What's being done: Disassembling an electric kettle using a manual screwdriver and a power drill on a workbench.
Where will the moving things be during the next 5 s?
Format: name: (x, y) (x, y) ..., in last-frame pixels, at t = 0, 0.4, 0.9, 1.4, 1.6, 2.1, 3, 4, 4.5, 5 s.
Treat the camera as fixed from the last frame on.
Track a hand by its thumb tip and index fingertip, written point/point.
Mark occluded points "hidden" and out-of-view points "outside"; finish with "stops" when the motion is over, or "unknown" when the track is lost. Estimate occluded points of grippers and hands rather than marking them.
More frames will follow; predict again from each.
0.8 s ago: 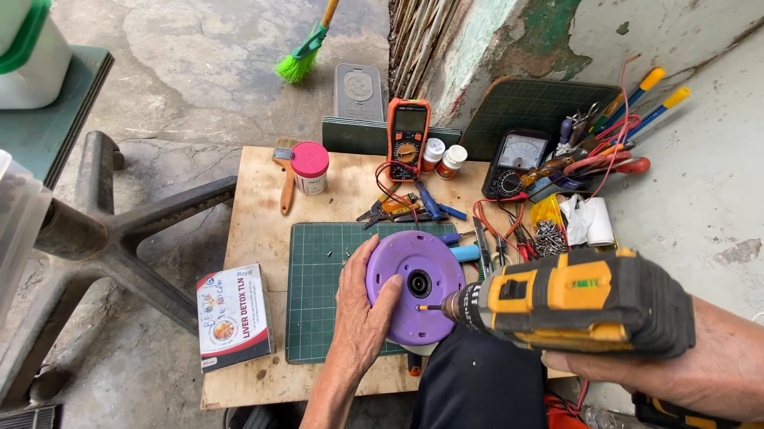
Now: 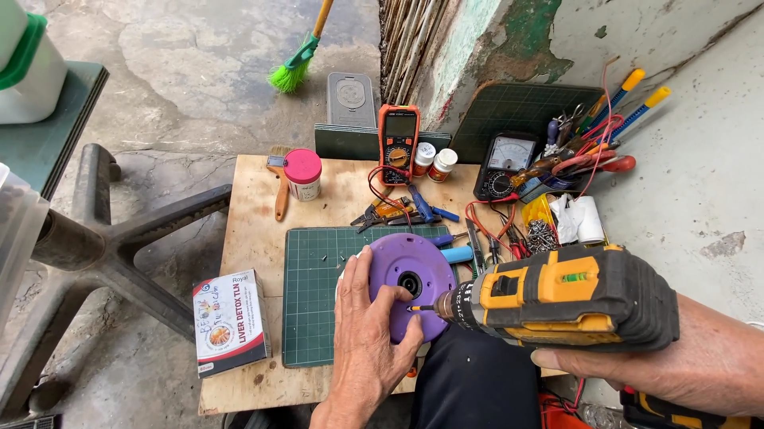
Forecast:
yellow and black cordless drill: (561, 300) (565, 310) (639, 369) (539, 322) (530, 316) stops
purple kettle base cover: (409, 286) (410, 286) (419, 283) (411, 290) (408, 293) (417, 281) (442, 250) (396, 277) (411, 298) (416, 293)
white electric kettle body: (343, 292) (344, 289) (406, 340) (404, 345) (402, 348) (407, 342) (390, 289) (338, 331) (338, 331) (329, 334)
left hand: (413, 320)/(407, 303) (413, 316)/(409, 308) (415, 297)/(406, 295) (404, 303)/(395, 301) (403, 304)/(394, 302) (382, 284)/(382, 280) (348, 272)/(357, 277) (345, 348)/(282, 332) (343, 347)/(282, 335) (409, 322)/(357, 273)
right hand: (539, 360)/(500, 316) (544, 367)/(503, 318) (593, 378)/(584, 370) (532, 309)/(531, 300) (527, 304)/(517, 301) (508, 286)/(520, 245) (428, 261)/(451, 238) (411, 259)/(412, 292) (432, 275)/(425, 269) (426, 294)/(427, 304)

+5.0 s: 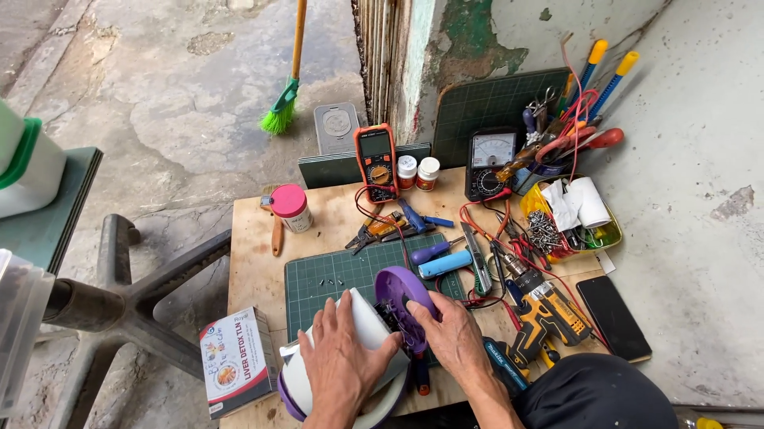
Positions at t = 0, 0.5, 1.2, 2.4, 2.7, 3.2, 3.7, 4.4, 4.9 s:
purple kettle base cover: (405, 304) (421, 294) (432, 287) (425, 284) (426, 285) (424, 289) (423, 287) (423, 291) (446, 272)
left hand: (400, 334)/(345, 293) (368, 338)/(314, 300) (368, 304)/(349, 279) (395, 280)/(388, 280) (401, 280)/(397, 281) (402, 280)/(394, 286) (399, 281)/(394, 284) (384, 279)/(397, 274) (391, 276)/(393, 280)
right hand: (412, 303)/(419, 313) (444, 285)/(441, 292) (449, 287)/(450, 283) (441, 297)/(444, 292) (444, 302)/(446, 294) (434, 314)/(443, 301) (432, 317)/(450, 300) (432, 320)/(447, 306) (457, 304)/(464, 295)

